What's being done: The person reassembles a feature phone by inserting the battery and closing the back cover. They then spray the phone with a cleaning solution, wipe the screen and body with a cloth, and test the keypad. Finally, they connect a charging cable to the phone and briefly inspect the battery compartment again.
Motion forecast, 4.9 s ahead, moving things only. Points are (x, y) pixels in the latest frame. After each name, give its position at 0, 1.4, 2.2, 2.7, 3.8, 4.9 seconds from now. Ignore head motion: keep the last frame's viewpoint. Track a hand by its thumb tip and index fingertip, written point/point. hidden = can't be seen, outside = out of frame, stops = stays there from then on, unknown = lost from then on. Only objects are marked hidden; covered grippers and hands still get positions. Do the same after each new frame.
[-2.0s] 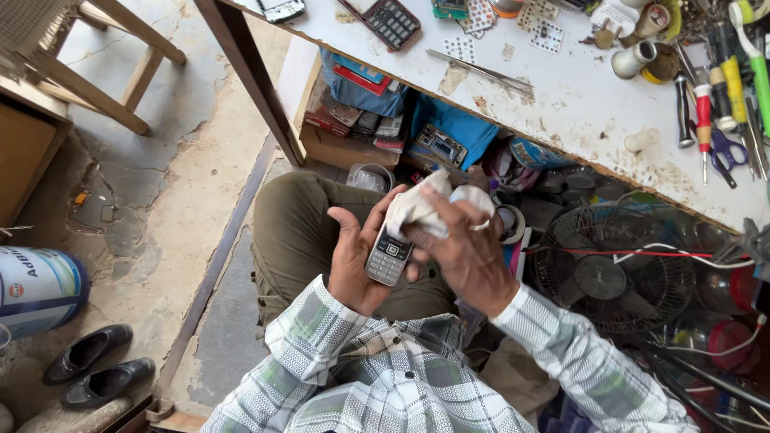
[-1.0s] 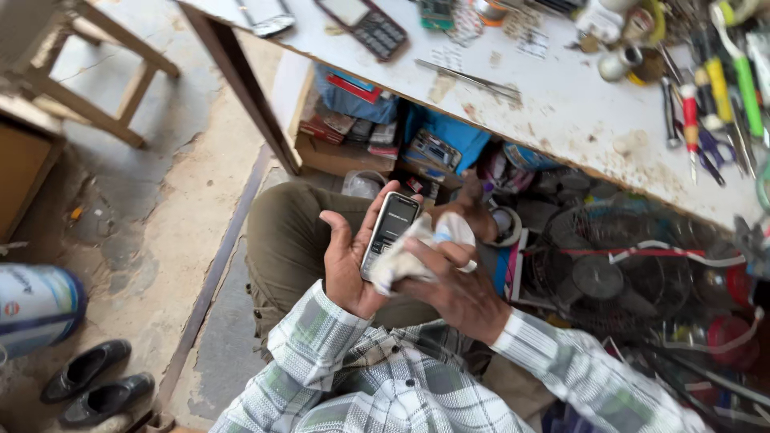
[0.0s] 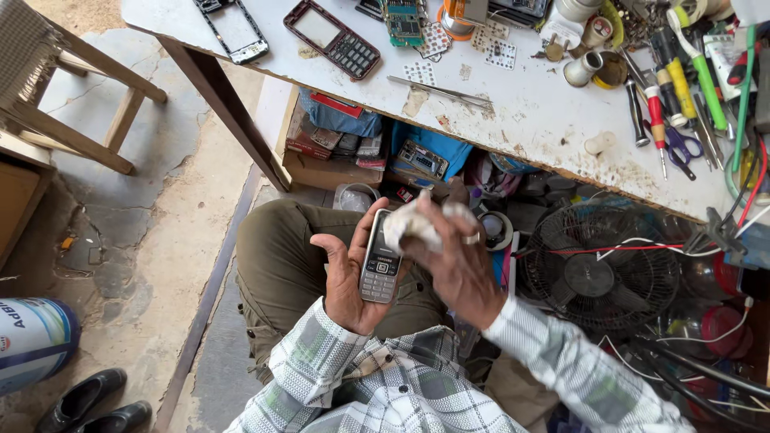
silver and maroon feature phone: (383, 256) (386, 258) (390, 257) (393, 257) (395, 261) (397, 249)
white cleaning cloth: (421, 226) (409, 233) (421, 250) (432, 249) (426, 216) hidden
left hand: (310, 230)/(385, 197) (323, 231)/(393, 197) (322, 228)/(400, 204) (323, 219)/(406, 202) (336, 235)/(400, 204) (365, 225)/(392, 191)
right hand: (410, 258)/(405, 232) (407, 265)/(386, 257) (422, 276)/(410, 275) (438, 274)/(417, 271) (435, 252)/(418, 232) (697, 115)/outside

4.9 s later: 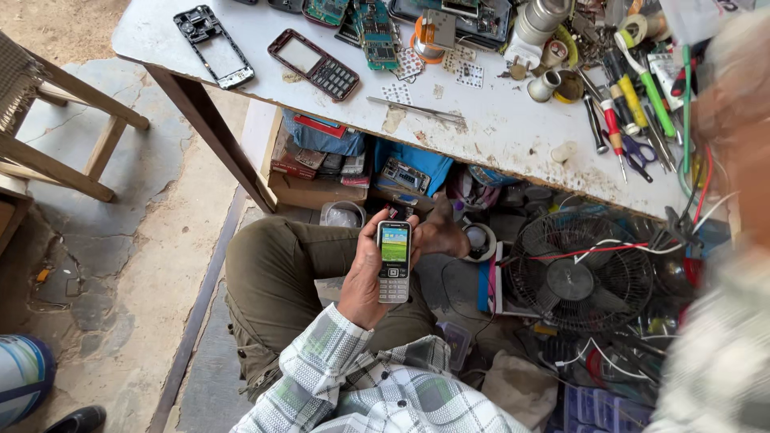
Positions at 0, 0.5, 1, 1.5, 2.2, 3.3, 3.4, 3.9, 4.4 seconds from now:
left hand: (364, 242)/(386, 210) (379, 237)/(391, 212) (386, 258)/(376, 214) (384, 255)/(370, 211) stops
right hand: (632, 140)/(681, 83) (406, 280)/(406, 252) (392, 280)/(394, 257) (393, 278)/(390, 256) (399, 278)/(391, 257) (391, 279)/(390, 251) (394, 278)/(390, 252) (399, 276)/(391, 250) (401, 277)/(393, 249)

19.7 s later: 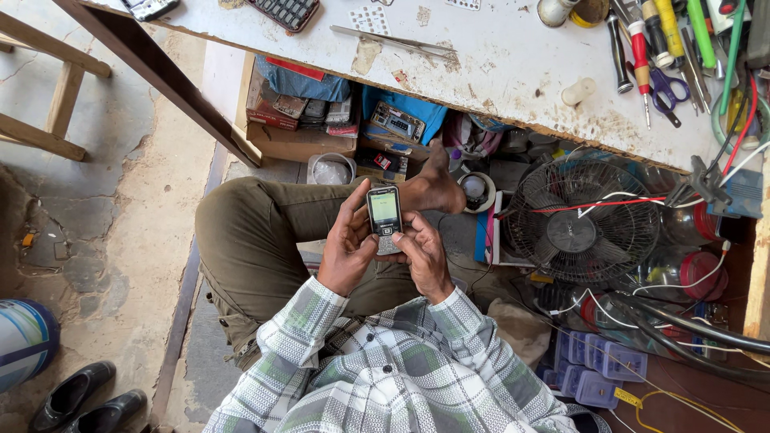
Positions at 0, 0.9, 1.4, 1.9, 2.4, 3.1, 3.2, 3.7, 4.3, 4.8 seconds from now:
silver and maroon feature phone: (386, 219) (386, 224) (374, 222) (378, 217) (373, 211) (366, 206) (366, 206) (364, 200) (361, 217) (379, 240)
left hand: (375, 238)/(366, 176) (380, 211)/(391, 195) (325, 170)/(396, 155) (337, 173)/(393, 155) (326, 175)/(360, 157) (302, 183)/(341, 140) (299, 183)/(344, 139) (365, 199)/(374, 155) (328, 199)/(355, 173) (367, 218)/(394, 209)
right hand: (393, 227)/(385, 211) (382, 236)/(389, 207) (378, 259)/(400, 236) (378, 254)/(414, 217) (385, 249)/(397, 228) (378, 246)/(377, 233) (377, 247)/(374, 235) (374, 259)/(382, 232) (477, 225)/(468, 228) (602, 343)/(608, 332)

